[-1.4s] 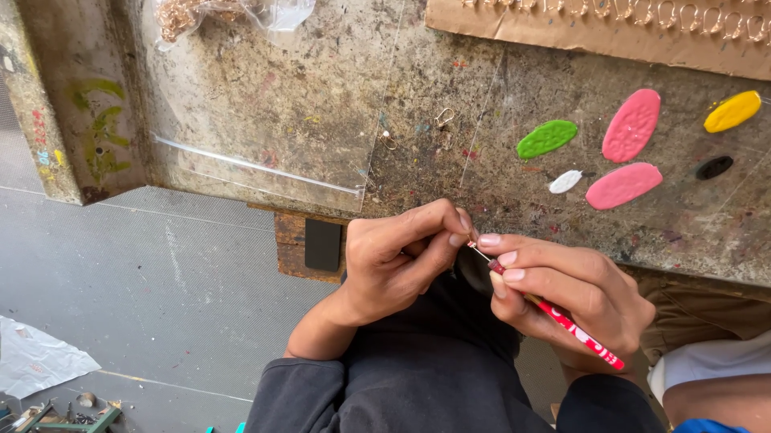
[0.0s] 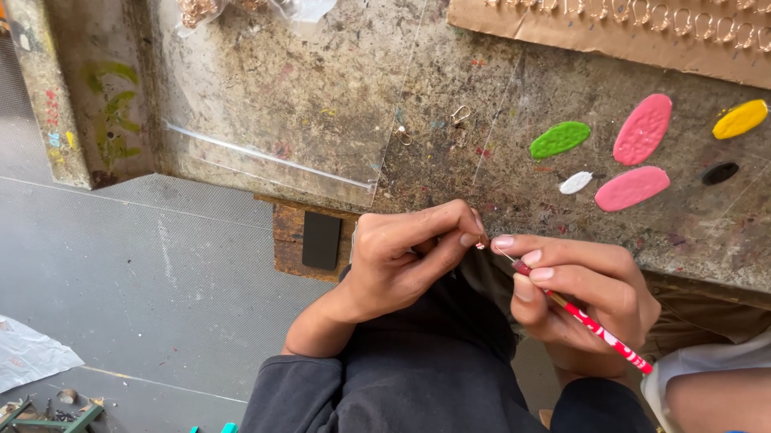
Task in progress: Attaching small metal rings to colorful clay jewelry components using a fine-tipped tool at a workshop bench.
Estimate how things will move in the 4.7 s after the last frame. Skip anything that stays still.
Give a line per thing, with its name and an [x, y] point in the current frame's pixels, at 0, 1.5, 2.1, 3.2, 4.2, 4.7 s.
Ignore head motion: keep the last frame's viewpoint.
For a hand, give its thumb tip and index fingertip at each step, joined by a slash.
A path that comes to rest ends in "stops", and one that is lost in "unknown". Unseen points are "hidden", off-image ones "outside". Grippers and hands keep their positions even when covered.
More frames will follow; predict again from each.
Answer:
red fine-tipped tool: [579, 315] [555, 308] [556, 308] [554, 309] [599, 325] outside
left hand: [469, 234]/[474, 238] [467, 233]/[472, 236] [465, 231]/[469, 238] [468, 232]/[471, 238] [468, 237]/[473, 241] [469, 239]/[469, 255]
right hand: [522, 279]/[545, 279] [503, 273]/[525, 281] [505, 272]/[525, 282] [504, 275]/[522, 281] [553, 283]/[572, 293] outside

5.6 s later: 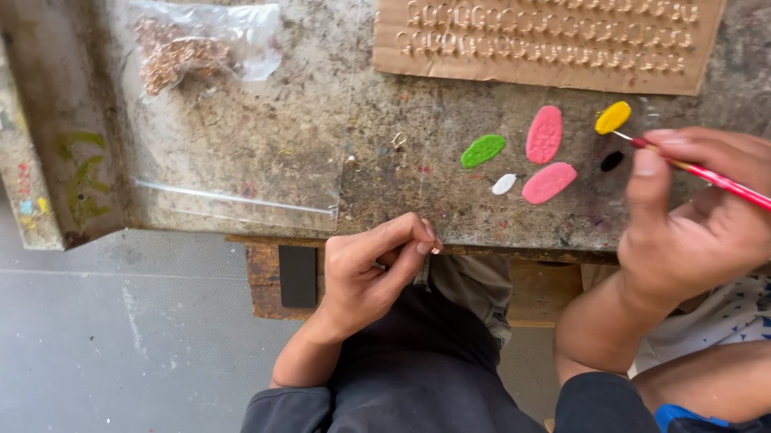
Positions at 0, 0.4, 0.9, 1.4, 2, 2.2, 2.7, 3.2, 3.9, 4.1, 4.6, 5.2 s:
red fine-tipped tool: [701, 172] [542, 264] [522, 261] [520, 262] [521, 258] [530, 258] [669, 292] [725, 278] [696, 272] [687, 271] stops
small gold earring: [435, 250] [437, 248] [437, 249] [437, 250] [437, 251] [438, 251] [436, 254] [443, 256] outside outside outside outside
left hand: [422, 238]/[425, 253] [422, 240]/[427, 246] [423, 240]/[427, 241] [419, 241]/[426, 242] [420, 243]/[425, 242] [421, 244]/[426, 243] [424, 244]/[428, 263] [439, 246]/[436, 257] outside outside outside outside
right hand: [658, 137]/[667, 149] [472, 256]/[488, 257] [460, 246]/[470, 252] [457, 245]/[471, 253] [461, 244]/[475, 249] [475, 248]/[492, 243] [647, 254]/[667, 262] [740, 248]/[730, 264] [705, 250]/[705, 256] [698, 243]/[696, 250] stops

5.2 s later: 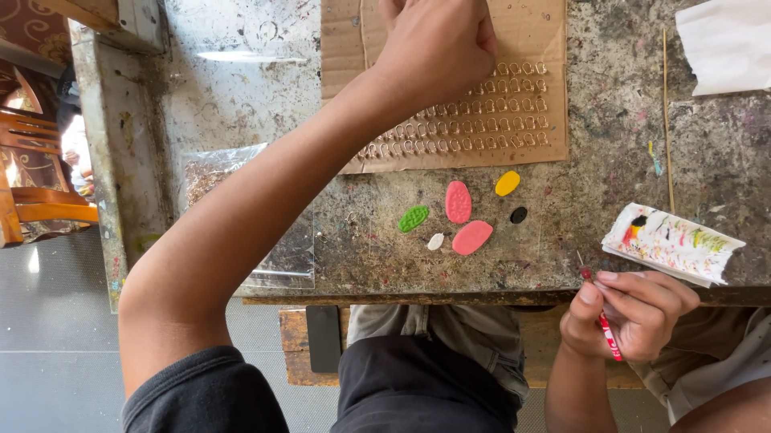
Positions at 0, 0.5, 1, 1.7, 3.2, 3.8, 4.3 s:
red fine-tipped tool: [599, 308] [600, 312] [620, 315] [624, 308] [530, 264] [511, 242] [519, 290]
small gold earring: [495, 70] [489, 74] [482, 79] [482, 79] [482, 79] [482, 79] hidden
small gold earring: [352, 221] [352, 221] hidden hidden [393, 299] [392, 295] [389, 292]
left hand: [462, 53]/[470, 63] [469, 25]/[464, 35] [347, 225]/[337, 212] [366, 328]/[373, 314] [383, 299]/[382, 301] [380, 292]/[378, 298] [379, 292]/[376, 294]
right hand: [599, 284]/[605, 291] [599, 288]/[607, 293] [624, 301]/[640, 300] [615, 280]/[628, 294] [509, 236]/[518, 248] [487, 219]/[498, 226] [487, 273]/[507, 271]

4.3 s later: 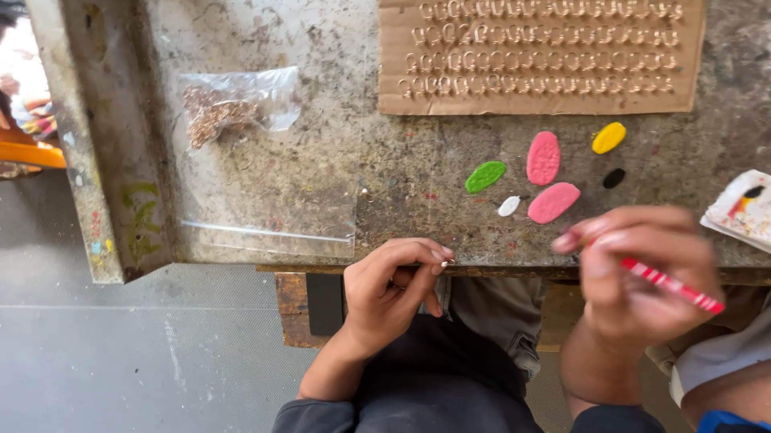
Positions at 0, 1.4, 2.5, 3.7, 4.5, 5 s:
red fine-tipped tool: [638, 268] [516, 298] stops
right hand: [593, 246]/[617, 244] [467, 275]/[476, 280] [464, 275]/[475, 278] [465, 275]/[477, 278] [465, 275]/[478, 280] [472, 281]/[485, 275]

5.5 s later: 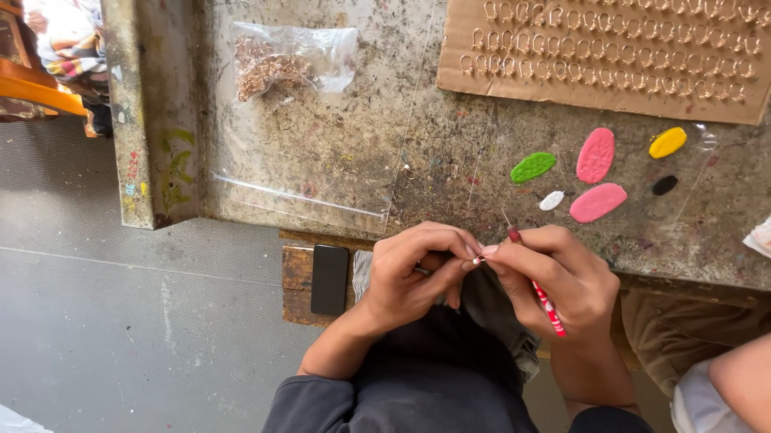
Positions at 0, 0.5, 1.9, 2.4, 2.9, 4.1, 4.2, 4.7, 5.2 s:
red fine-tipped tool: [535, 279] [524, 295] outside [741, 285] outside [692, 278] [658, 286] [595, 288] [587, 287]
small gold earring: [477, 259] [481, 288] [486, 262] [485, 262] [488, 256] [488, 256] [490, 260] [502, 241] [501, 237]
left hand: [472, 255]/[467, 256] [472, 283]/[473, 268] [477, 250]/[479, 254] [477, 252]/[475, 256] [480, 243]/[483, 250] [480, 246]/[481, 249] [474, 252]/[478, 257] [490, 230]/[494, 232] [491, 224]/[495, 229]
right hand: [495, 253]/[491, 254] [508, 284]/[480, 279] outside [704, 235]/[718, 231] [733, 184]/[740, 192] [635, 246]/[643, 249] [592, 250]/[612, 266] [532, 254]/[550, 261] [529, 252]/[543, 257]

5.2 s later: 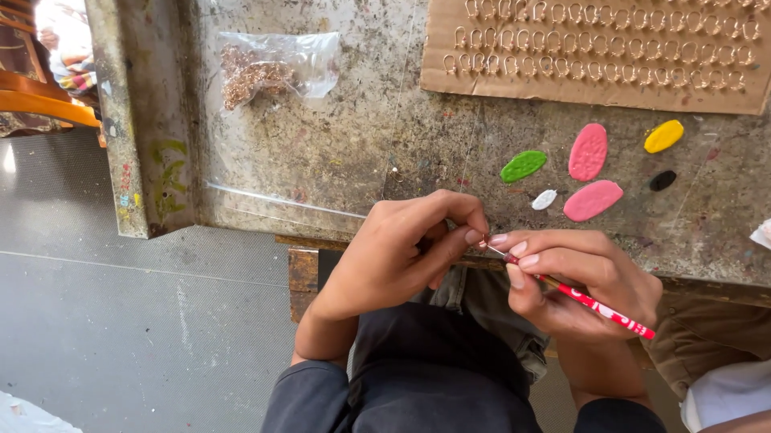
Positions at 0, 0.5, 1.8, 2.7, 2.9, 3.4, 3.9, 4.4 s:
red fine-tipped tool: [572, 293] [567, 293] [566, 290] [582, 303] [707, 314] outside [724, 282] [558, 294]
right hand: [513, 258]/[527, 262] [509, 264]/[522, 262] [509, 258]/[520, 264] [531, 281]/[542, 276] [633, 260]/[633, 280] [707, 181]/[718, 185] [652, 262]/[654, 246] [504, 260]/[521, 265]

